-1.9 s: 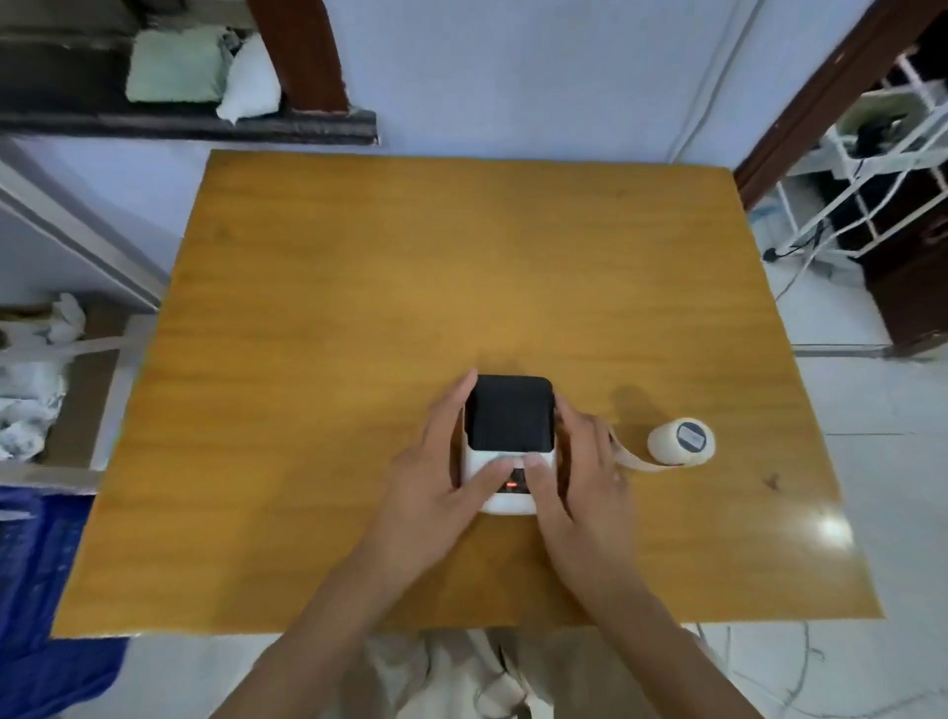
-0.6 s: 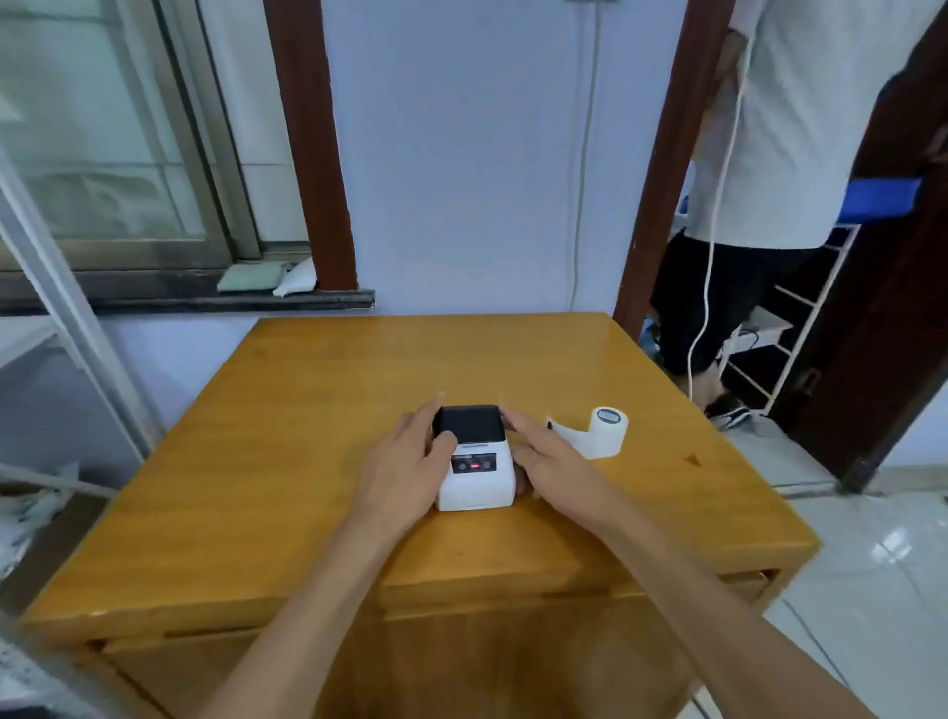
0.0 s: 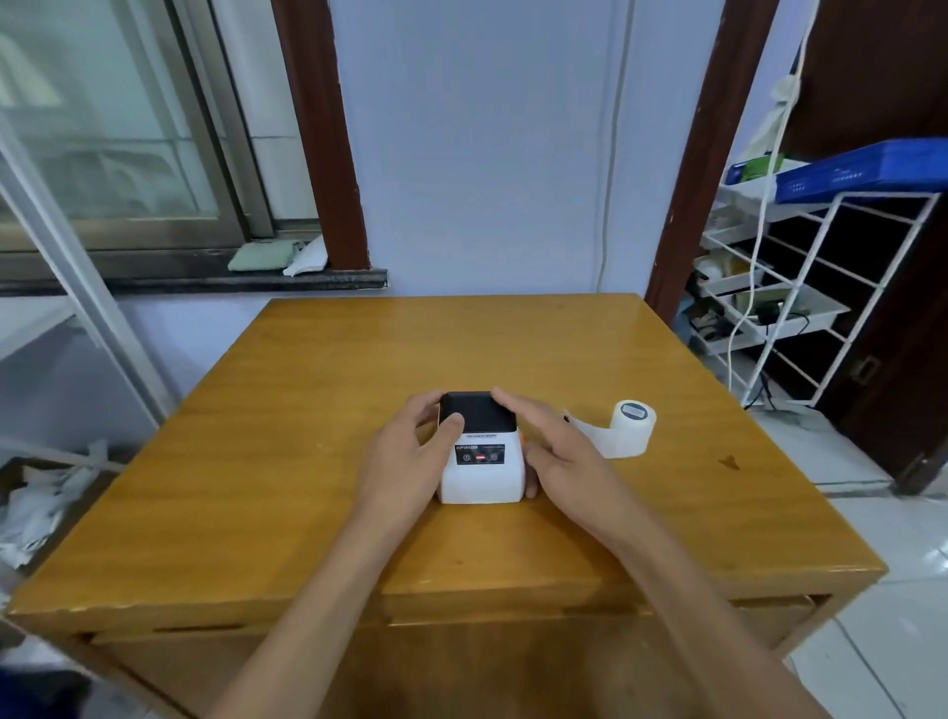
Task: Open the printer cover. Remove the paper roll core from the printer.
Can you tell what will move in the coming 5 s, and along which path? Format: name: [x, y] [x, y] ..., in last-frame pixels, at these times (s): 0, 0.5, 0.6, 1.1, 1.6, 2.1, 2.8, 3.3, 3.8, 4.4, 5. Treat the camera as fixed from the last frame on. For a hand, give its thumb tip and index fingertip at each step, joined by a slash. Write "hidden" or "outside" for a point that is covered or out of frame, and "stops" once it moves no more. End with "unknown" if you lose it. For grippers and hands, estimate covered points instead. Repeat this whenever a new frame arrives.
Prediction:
small white paper roll core: hidden hidden hidden hidden hidden hidden hidden hidden hidden [469, 422] [568, 427]
left hand: [453, 410]/[440, 384] [454, 416]/[435, 383] [455, 415]/[434, 382] [455, 408]/[432, 381] [461, 428]/[444, 384] [464, 427]/[435, 382] [455, 431]/[458, 427] [464, 439]/[460, 439] [472, 437]/[448, 441] [471, 439]/[451, 442] [476, 436]/[477, 428]
right hand: [533, 444]/[496, 389] [530, 443]/[496, 386] [531, 444]/[495, 385] [532, 445]/[497, 383] [509, 421]/[498, 385] [505, 398]/[492, 376] [506, 335]/[505, 399] [470, 417]/[480, 401] [475, 422]/[470, 412] [482, 417]/[485, 405] [566, 413]/[574, 403]

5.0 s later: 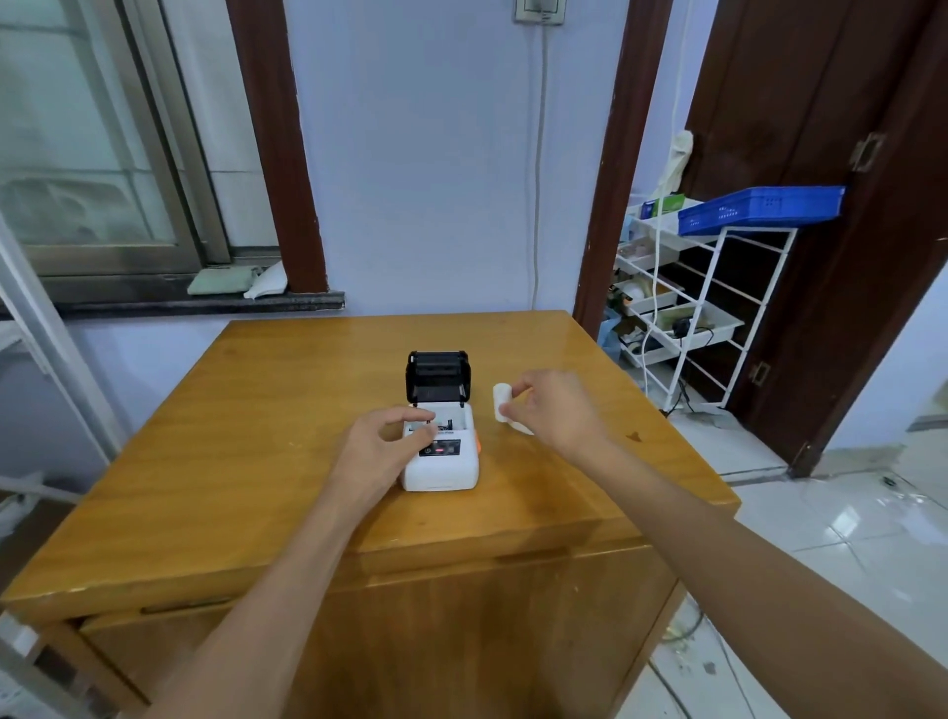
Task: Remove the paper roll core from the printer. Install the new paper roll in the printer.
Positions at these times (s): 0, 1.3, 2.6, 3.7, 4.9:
white label printer with black cover: [440, 426] [445, 426] [452, 476] [452, 476] [430, 424]
small white paper roll core: [502, 402] [491, 422] stops
white label paper roll: hidden [567, 405] [523, 672] [448, 451] [430, 409]
left hand: [432, 422]/[433, 417] [431, 424]/[412, 403] [519, 657]/[529, 629] [423, 430]/[461, 457] [408, 435]/[413, 429]
right hand: [505, 402]/[511, 395] [548, 417]/[569, 414] [494, 543]/[497, 546] [457, 464]/[458, 424] [431, 411]/[430, 399]

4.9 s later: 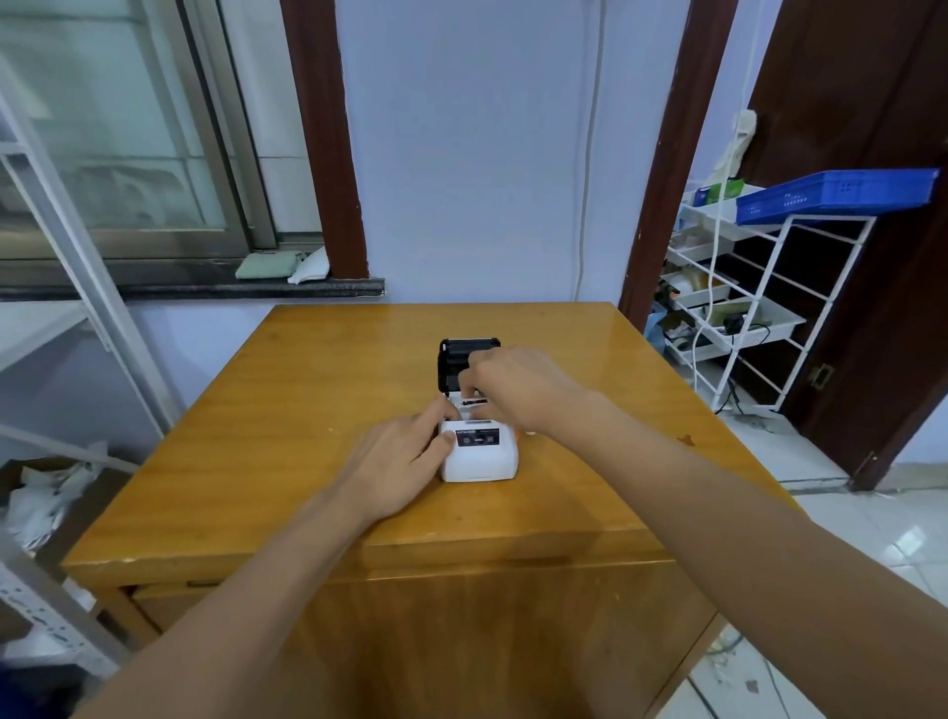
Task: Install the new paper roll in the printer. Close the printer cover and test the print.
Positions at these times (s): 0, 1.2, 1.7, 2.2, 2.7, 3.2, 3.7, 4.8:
white label printer with black cover: [474, 420] [471, 422] [463, 425] [464, 429] [467, 419] [466, 434] [468, 440] [469, 432]
left hand: [446, 427]/[452, 421] [449, 429]/[438, 393] [449, 428]/[452, 386] [450, 429]/[462, 417] [453, 429]/[464, 421] [454, 430]/[462, 426] [453, 433]/[462, 427] [452, 434]/[462, 411]
right hand: [470, 403]/[469, 391] [479, 393]/[481, 385] [488, 409]/[485, 416] [496, 435]/[475, 427] [501, 362]/[486, 323] [499, 374]/[487, 368] [484, 381]/[494, 398] [476, 412]/[464, 398]

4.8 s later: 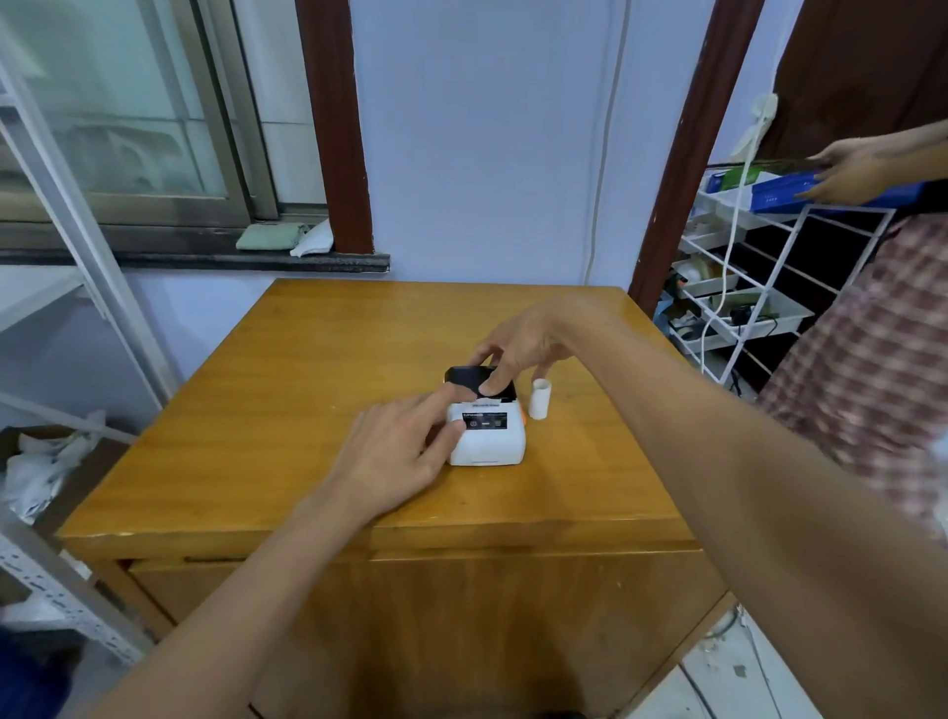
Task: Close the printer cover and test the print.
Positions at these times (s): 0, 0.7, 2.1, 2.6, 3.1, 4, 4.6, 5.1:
left hand: [459, 417]/[470, 393] [461, 410]/[457, 366] [475, 409]/[466, 368] [465, 408]/[455, 360] [467, 412]/[450, 364] stops
right hand: [483, 395]/[471, 380] [480, 401]/[477, 381] [509, 409]/[510, 421] [505, 414]/[501, 415] [505, 413]/[510, 402] stops

